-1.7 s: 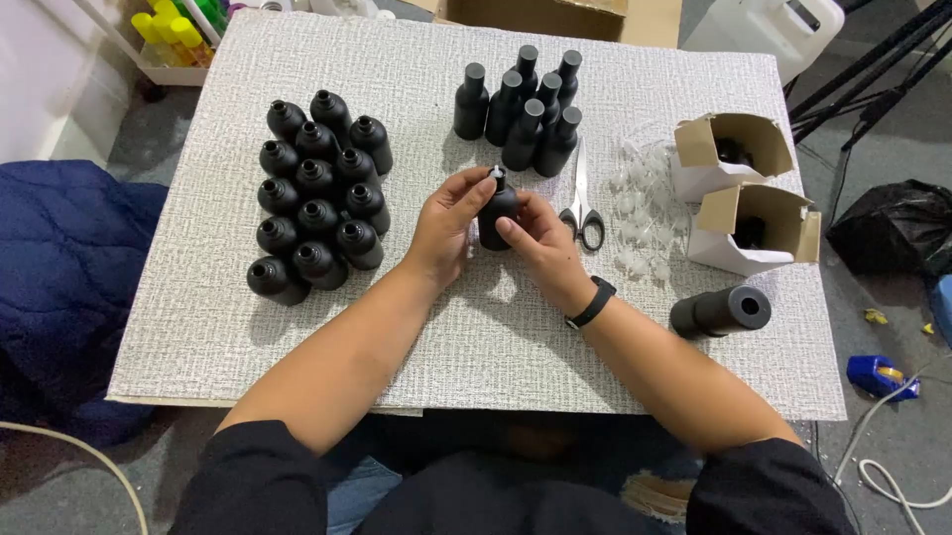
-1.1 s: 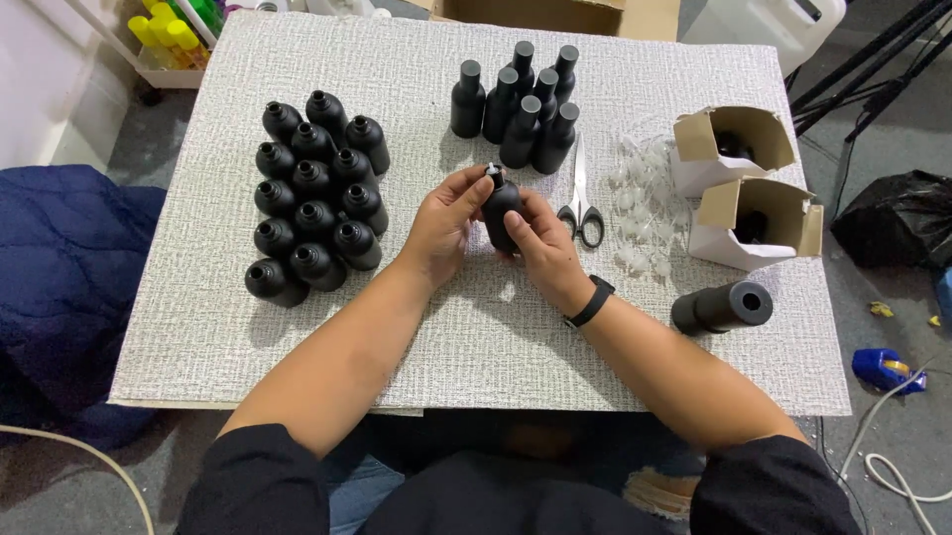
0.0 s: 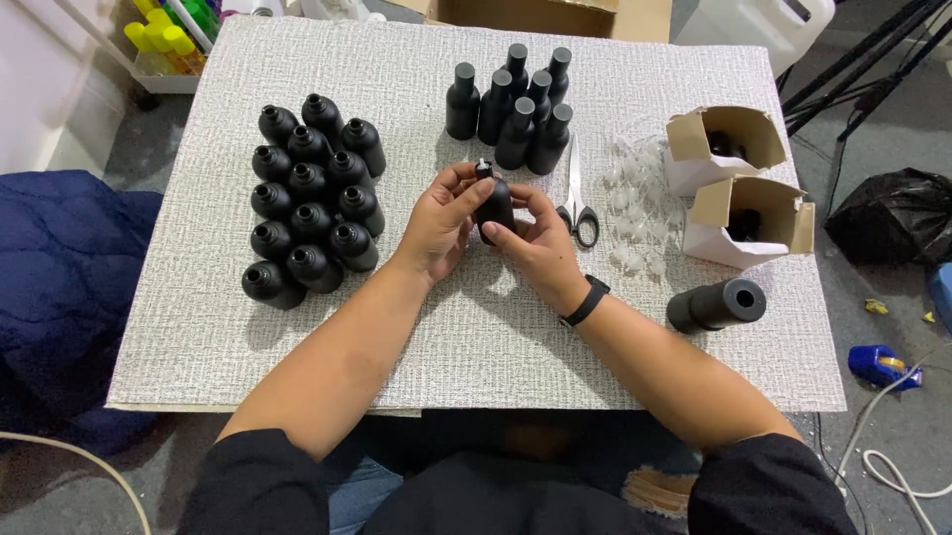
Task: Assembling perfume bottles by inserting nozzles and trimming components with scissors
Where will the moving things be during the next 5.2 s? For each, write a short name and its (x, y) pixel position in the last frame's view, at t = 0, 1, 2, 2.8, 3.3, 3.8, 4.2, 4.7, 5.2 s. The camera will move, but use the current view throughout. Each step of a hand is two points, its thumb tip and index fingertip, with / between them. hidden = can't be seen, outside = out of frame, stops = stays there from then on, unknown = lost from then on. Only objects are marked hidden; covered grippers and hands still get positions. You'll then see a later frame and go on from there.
matte black perfume bottle: (494, 208) (493, 203) (493, 204) (493, 203) (491, 204) (502, 199) (513, 201) (515, 200) (499, 212)
left hand: (492, 180)/(486, 169) (481, 169)/(478, 168) (477, 168)/(486, 166) (468, 166)/(471, 165) (467, 166)/(481, 162) (499, 193)/(491, 156) (493, 183)/(495, 155) (494, 185)/(493, 165) (489, 179)/(481, 161)
right hand: (484, 225)/(496, 190) (502, 208)/(498, 194) (485, 227)/(489, 199) (485, 228)/(492, 193) (503, 218)/(493, 191) (531, 205)/(508, 188) (512, 211)/(507, 187) (512, 212)/(506, 190) (497, 232)/(493, 197)

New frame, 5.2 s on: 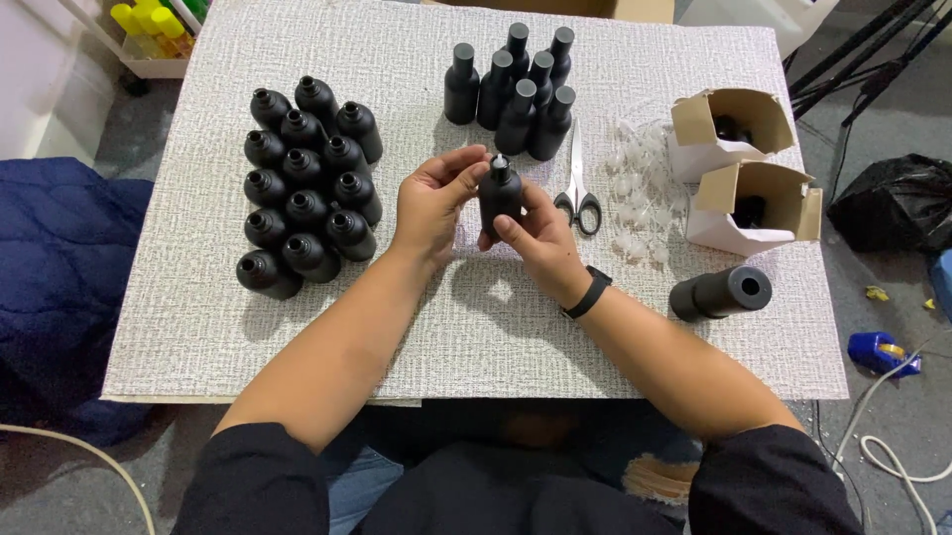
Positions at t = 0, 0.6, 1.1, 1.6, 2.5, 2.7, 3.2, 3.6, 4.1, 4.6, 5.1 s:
matte black perfume bottle: (500, 199) (494, 199) (498, 201) (496, 206) (493, 211) (489, 210) (526, 192) (519, 192) (509, 200) (492, 208) (494, 220)
left hand: (489, 164)/(481, 147) (488, 166)/(480, 155) (486, 163)/(488, 177) (478, 163)/(487, 171) (471, 167)/(482, 195) (465, 168)/(477, 193) (465, 159)/(463, 161) (467, 157)/(475, 149) (503, 176)/(500, 163) (497, 163)/(508, 164) (498, 175)/(509, 191)
right hand: (498, 220)/(493, 184) (514, 207)/(496, 182) (516, 205)/(493, 182) (518, 209)/(489, 188) (513, 211)/(484, 193) (507, 213)/(484, 195) (514, 195)/(518, 183) (507, 200)/(511, 181) (494, 206)/(497, 193) (510, 204)/(496, 190) (552, 179)/(561, 181)

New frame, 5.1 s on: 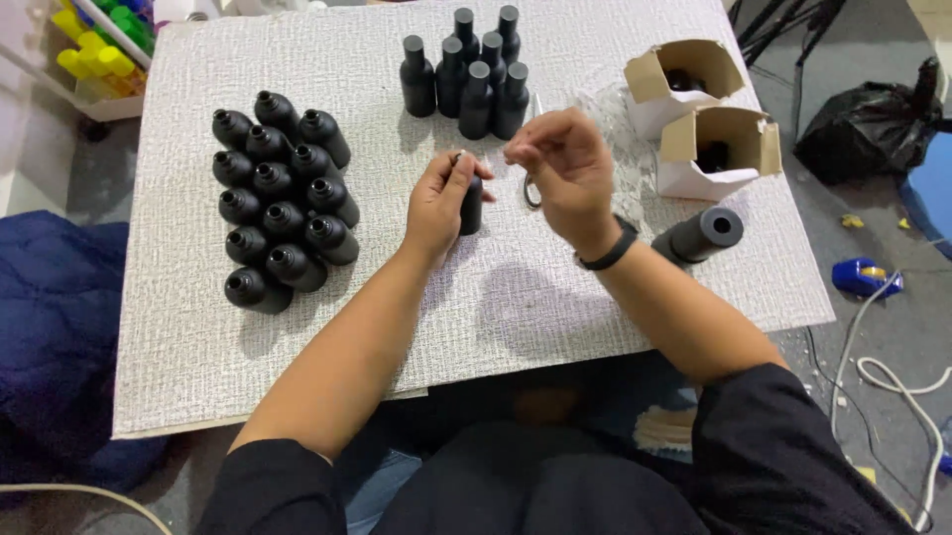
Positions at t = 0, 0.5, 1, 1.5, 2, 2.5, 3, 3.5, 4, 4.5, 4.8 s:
matte black perfume bottle: (469, 199) (485, 197) (485, 188) (483, 191) (481, 191) (478, 190) (479, 192) (481, 193) (469, 196) stops
left hand: (465, 155)/(479, 169) (478, 177)/(497, 167) (470, 183)/(497, 156) (465, 178)/(500, 157) (462, 179)/(501, 157) (460, 172)/(504, 162) (466, 176)/(507, 166) (467, 176)/(506, 166) (467, 172)/(499, 163) stops
right hand: (515, 147)/(524, 147) (744, 116)/(743, 112) (691, 156)/(680, 154) (687, 158)/(690, 162) (697, 149)/(708, 149) (711, 153)/(700, 154) (729, 139)/(713, 135) (739, 118)/(729, 115) (733, 129)/(728, 120) (717, 154)/(707, 147) (728, 146)/(728, 140)

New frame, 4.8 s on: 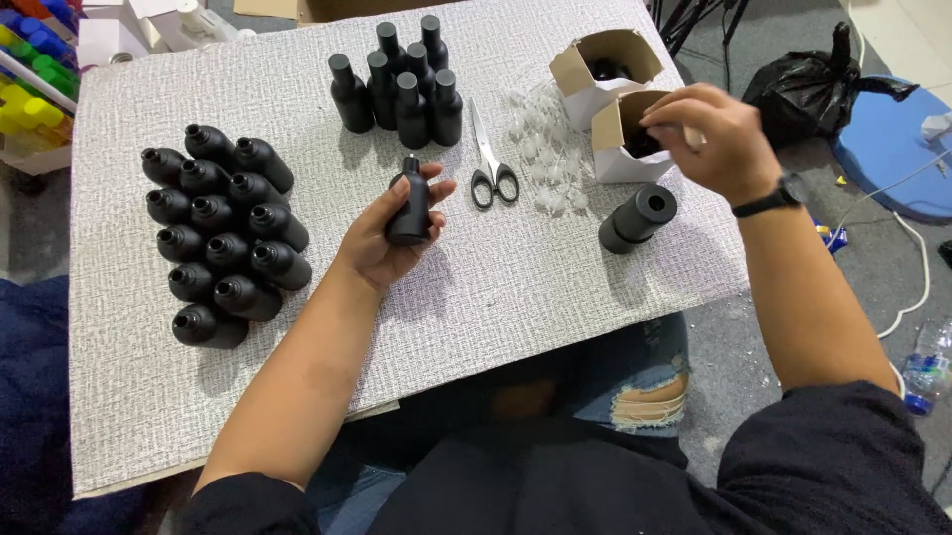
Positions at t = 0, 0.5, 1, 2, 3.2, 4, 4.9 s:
small black spray cap: (649, 126) (489, 135) (416, 148) (435, 148) (427, 148) (424, 156) (422, 157)
left hand: (406, 183)/(435, 172) (394, 178)/(409, 175) (379, 180)/(399, 170) (383, 207)/(414, 171) (387, 190)/(404, 180) stops
right hand: (649, 129)/(648, 124) (515, 142)/(506, 121) (425, 144)/(416, 129) (449, 145)/(435, 132) (439, 144)/(430, 139) (435, 151)/(421, 144) (433, 154)/(424, 150)

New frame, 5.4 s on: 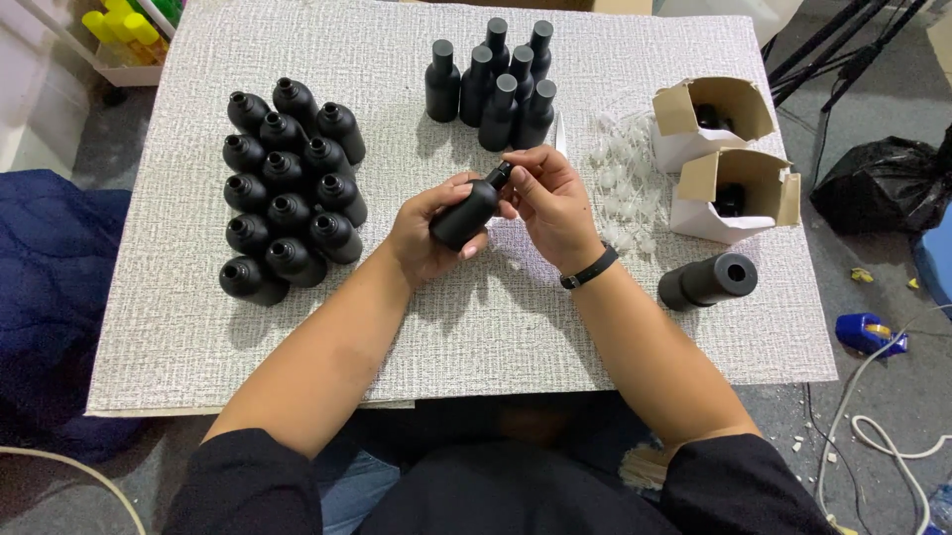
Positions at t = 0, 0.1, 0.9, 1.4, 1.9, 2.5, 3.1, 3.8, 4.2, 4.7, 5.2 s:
matte black perfume bottle: (466, 214) (465, 215) (454, 219) (450, 217) (451, 217) (465, 211) (489, 199) (496, 206) (490, 193) stops
small black spray cap: (504, 169) (503, 171) (497, 184) (489, 180) (489, 182) (496, 164) (508, 153) (502, 155) (498, 144) (503, 145) (500, 134)
left hand: (469, 187)/(483, 188) (468, 190)/(481, 191) (450, 193)/(481, 198) (444, 195)/(478, 190) (443, 191)/(463, 200) (462, 185)/(489, 174) (480, 167)/(496, 191) (500, 191)/(501, 187) (479, 165)/(494, 164) (504, 185)/(499, 175) (467, 165)/(482, 179)
right hand: (519, 169)/(514, 162) (517, 171)/(513, 164) (515, 181)/(507, 178) (501, 181)/(501, 181) (499, 182)/(504, 186) (500, 177)/(498, 147) (514, 163)/(507, 138) (512, 162)/(504, 141) (502, 169)/(490, 149) (512, 165)/(501, 151) (487, 188)/(494, 152)

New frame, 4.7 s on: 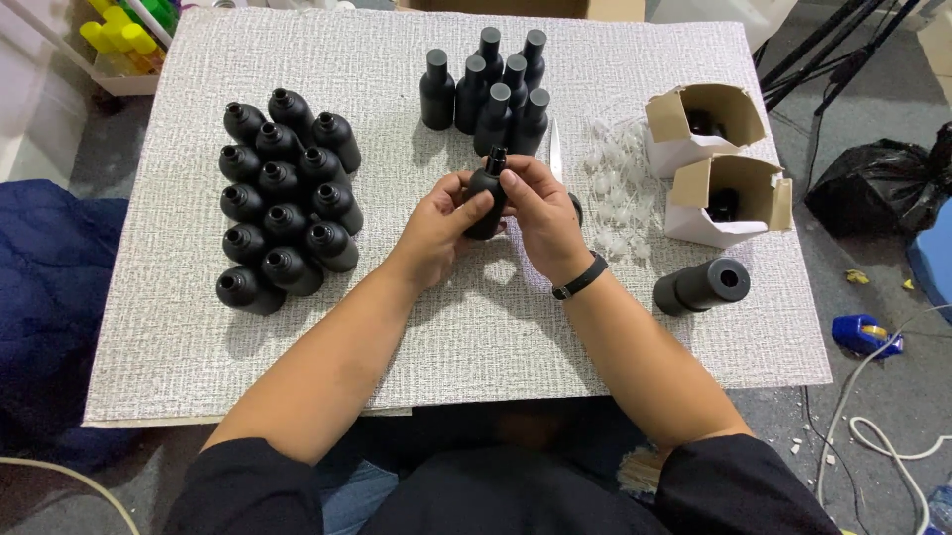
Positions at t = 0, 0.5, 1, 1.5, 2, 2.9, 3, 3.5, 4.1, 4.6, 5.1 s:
small black spray cap: (498, 153) (495, 142) (487, 137) (501, 143) (505, 150) (511, 159) (509, 151) (491, 141) (493, 151) (496, 147) (490, 137)
left hand: (499, 193)/(494, 182) (462, 173)/(478, 187) (460, 169)/(483, 181) (474, 175)/(491, 190) (463, 171)/(491, 197) (504, 203)/(498, 184) (492, 196)/(490, 181) (455, 167)/(489, 183) (457, 160)/(489, 189) (453, 157)/(501, 175) (460, 168)/(487, 186)
right hand: (507, 173)/(496, 159) (482, 195)/(489, 160) (481, 192)/(493, 160) (480, 192)/(496, 177) (497, 175)/(483, 160) (512, 164)/(507, 170) (515, 164)/(507, 167) (498, 178)/(495, 153) (482, 199)/(473, 164) (482, 199)/(495, 170) (494, 179)/(494, 164)

